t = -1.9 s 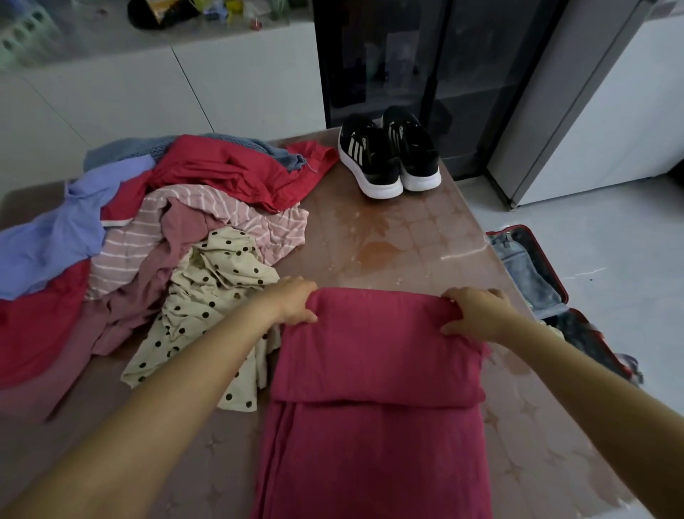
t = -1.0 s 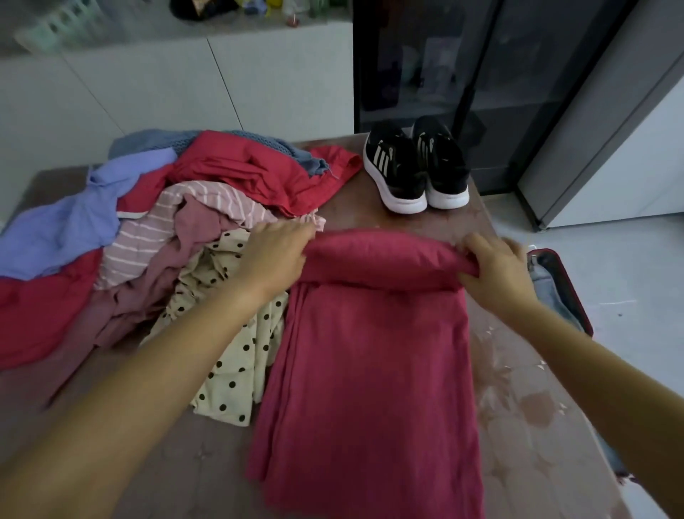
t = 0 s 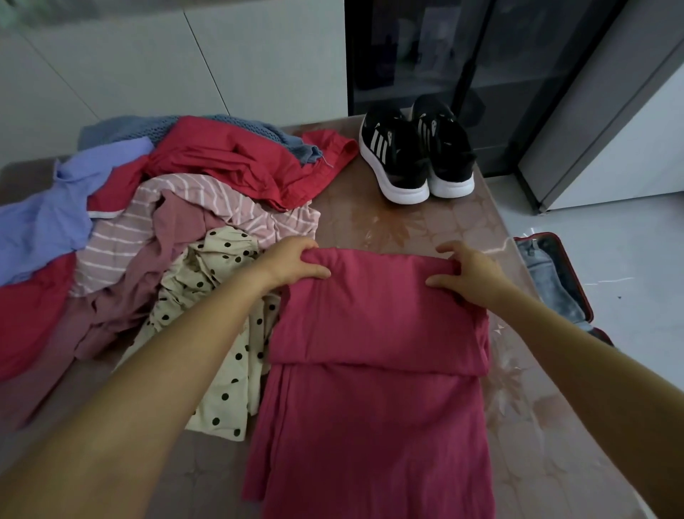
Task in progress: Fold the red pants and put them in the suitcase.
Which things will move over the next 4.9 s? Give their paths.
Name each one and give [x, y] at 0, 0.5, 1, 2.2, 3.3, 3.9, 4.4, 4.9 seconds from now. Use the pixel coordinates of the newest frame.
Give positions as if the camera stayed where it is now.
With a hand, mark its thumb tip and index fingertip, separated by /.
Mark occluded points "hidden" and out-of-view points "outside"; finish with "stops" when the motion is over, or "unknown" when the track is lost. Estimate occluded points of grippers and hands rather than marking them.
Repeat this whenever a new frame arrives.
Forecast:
red pants: [377, 380] [378, 370] [382, 410] [378, 415] [523, 505] outside outside [613, 411]
left hand: [330, 275]/[321, 263] [311, 271]/[309, 251] [321, 466]/[330, 390] [335, 396]/[269, 345] [456, 490]/[434, 439] outside [652, 470]/[665, 443] [580, 419]/[594, 415]
right hand: [425, 279]/[438, 248] [451, 272]/[459, 256] [437, 457]/[440, 422] [442, 406]/[481, 357] [551, 482]/[555, 425] outside outside [629, 412]/[633, 407]

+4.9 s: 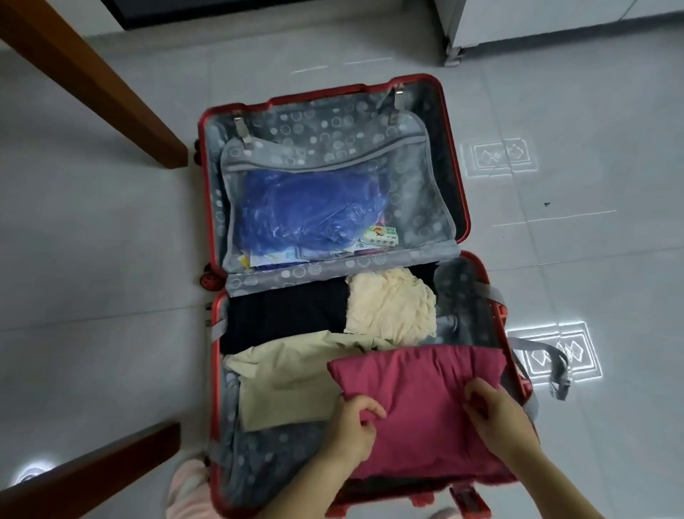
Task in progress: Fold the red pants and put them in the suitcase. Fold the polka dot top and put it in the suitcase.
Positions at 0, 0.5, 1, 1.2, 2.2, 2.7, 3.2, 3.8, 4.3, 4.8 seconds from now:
red pants: [424, 411] [408, 369] [410, 359] [410, 360] hidden hidden hidden hidden hidden hidden
left hand: [366, 419]/[384, 417] [369, 378]/[372, 373] [378, 378]/[378, 354] [376, 387]/[375, 359] unknown
right hand: [469, 408]/[467, 404] [447, 370]/[450, 359] [405, 387]/[410, 359] [401, 393]/[410, 366] unknown

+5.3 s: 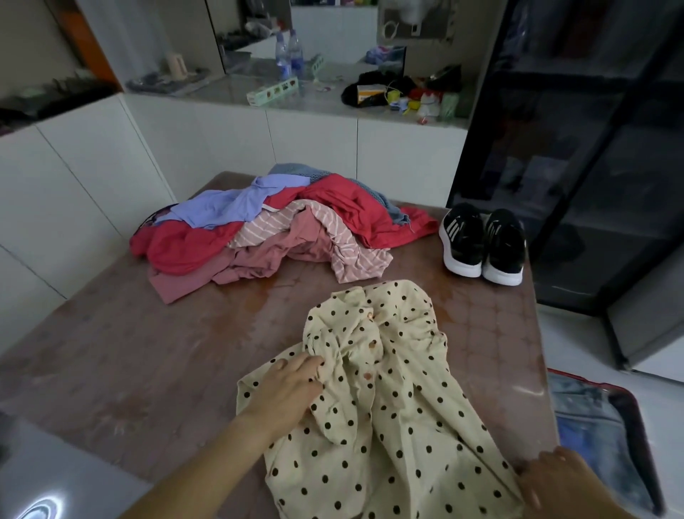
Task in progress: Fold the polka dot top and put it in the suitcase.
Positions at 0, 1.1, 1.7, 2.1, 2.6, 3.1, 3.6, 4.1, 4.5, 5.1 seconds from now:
cream polka dot top: [383, 407] [328, 370] [360, 362] [365, 371] [361, 379] [365, 384] [362, 389] [362, 382] [361, 387] [365, 396]
left hand: [289, 422]/[311, 403] [263, 306]/[257, 290] [303, 271]/[305, 254] [242, 363]/[232, 365] [240, 381]/[239, 388] [228, 446]/[219, 458] [346, 500]/[339, 454] [357, 491]/[361, 477] outside [375, 422]/[379, 383]
right hand: [529, 508]/outside [385, 302]/[387, 292] [446, 298]/[456, 276] [326, 421]/[328, 402] [324, 509]/[308, 477] [367, 517]/[335, 492] outside/[359, 514] [405, 515]/[384, 504] outside [517, 466]/[529, 486]

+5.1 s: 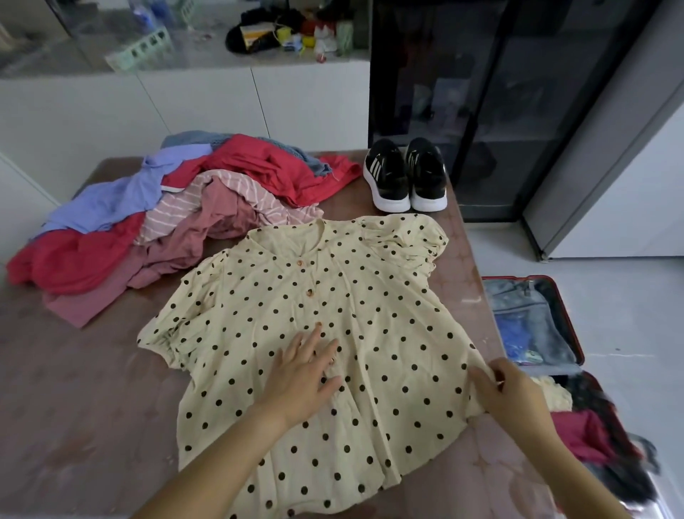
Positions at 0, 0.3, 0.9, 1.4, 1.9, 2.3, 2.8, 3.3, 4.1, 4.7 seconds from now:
cream polka dot top: [326, 353] [325, 351] [328, 353] [335, 354] [336, 340] [322, 335] [317, 343] [318, 343] stops
left hand: [341, 374]/[337, 337] [339, 381]/[329, 340] [377, 285]/[373, 272] [434, 225]/[438, 214] [406, 197]/[412, 199] [300, 242]/[335, 232] [343, 271]/[351, 248] [319, 296]/[323, 266] [170, 369]/[154, 356] [201, 465]/[191, 480]
right hand: [470, 368]/[482, 381] [474, 381]/[489, 367] [471, 361]/[479, 359] [477, 385]/[479, 379] [478, 395]/[486, 385] [473, 387]/[460, 389] [426, 415]/[425, 385] [398, 414]/[408, 393] [244, 353]/[229, 329] [199, 251]/[203, 253]

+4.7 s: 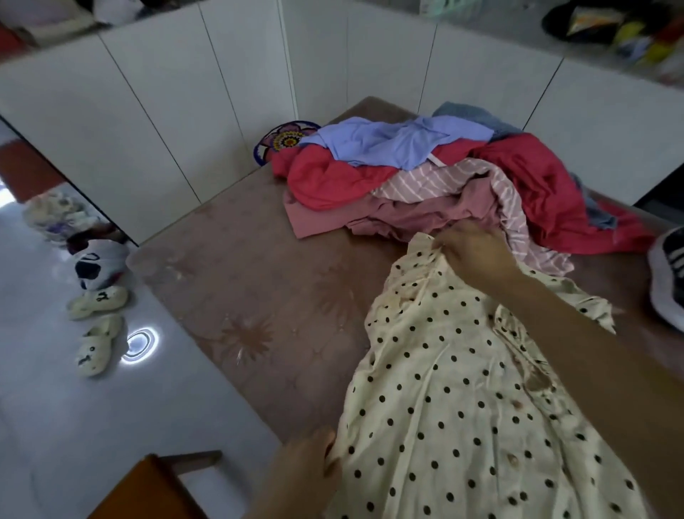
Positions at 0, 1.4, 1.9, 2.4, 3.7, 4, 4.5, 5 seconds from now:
cream polka dot top: [470, 401] [481, 412] [481, 412] [490, 407] [505, 429] [510, 425] [513, 422] [551, 409]
left hand: [343, 444]/[332, 453] [456, 347]/[455, 304] [480, 307]/[473, 268] [463, 258]/[472, 246] [461, 364]/[476, 331] [476, 294]/[481, 266] [469, 304]/[460, 291] [491, 281]/[493, 267]
right hand: [445, 245]/[438, 244] [596, 390]/[599, 356] [558, 324]/[566, 292] [589, 302]/[585, 278] [591, 430]/[582, 407] [622, 354]/[612, 337] [590, 371]/[604, 366] [670, 358]/outside

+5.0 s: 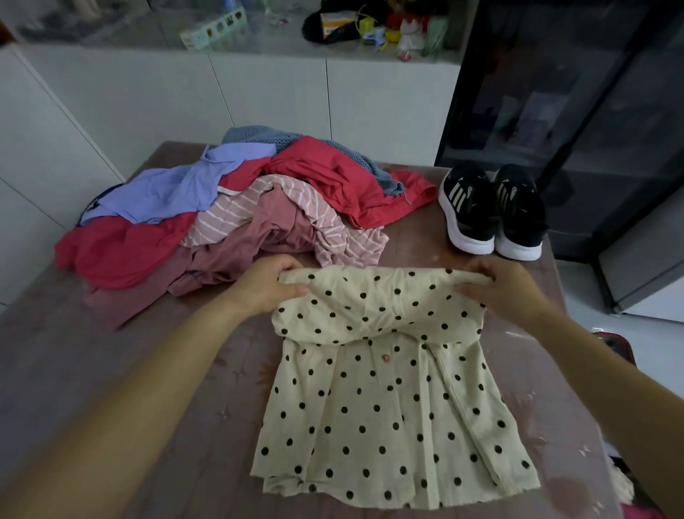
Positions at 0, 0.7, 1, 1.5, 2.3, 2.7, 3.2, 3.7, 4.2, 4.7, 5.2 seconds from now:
cream polka dot top: [390, 383] [389, 420] [389, 417] [389, 417] [391, 409] [392, 408] [392, 407] [394, 422] [392, 430] [392, 430] [401, 429]
left hand: [309, 288]/[305, 274] [350, 391]/[352, 343] [354, 400]/[348, 350] [323, 352]/[326, 324] [336, 401]/[326, 340] [326, 361]/[316, 316] [328, 401]/[344, 362] [318, 463]/[352, 411] [376, 438]/[365, 373] [334, 413]/[308, 367] [307, 414]/[269, 370]
right hand: [458, 288]/[467, 282] [427, 402]/[422, 353] [423, 404]/[421, 358] [451, 360]/[441, 325] [454, 374]/[466, 330] [449, 344]/[454, 306] [451, 389]/[426, 353] [489, 445]/[447, 399] [433, 430]/[435, 371] [421, 437]/[429, 385] [382, 499]/[383, 437]

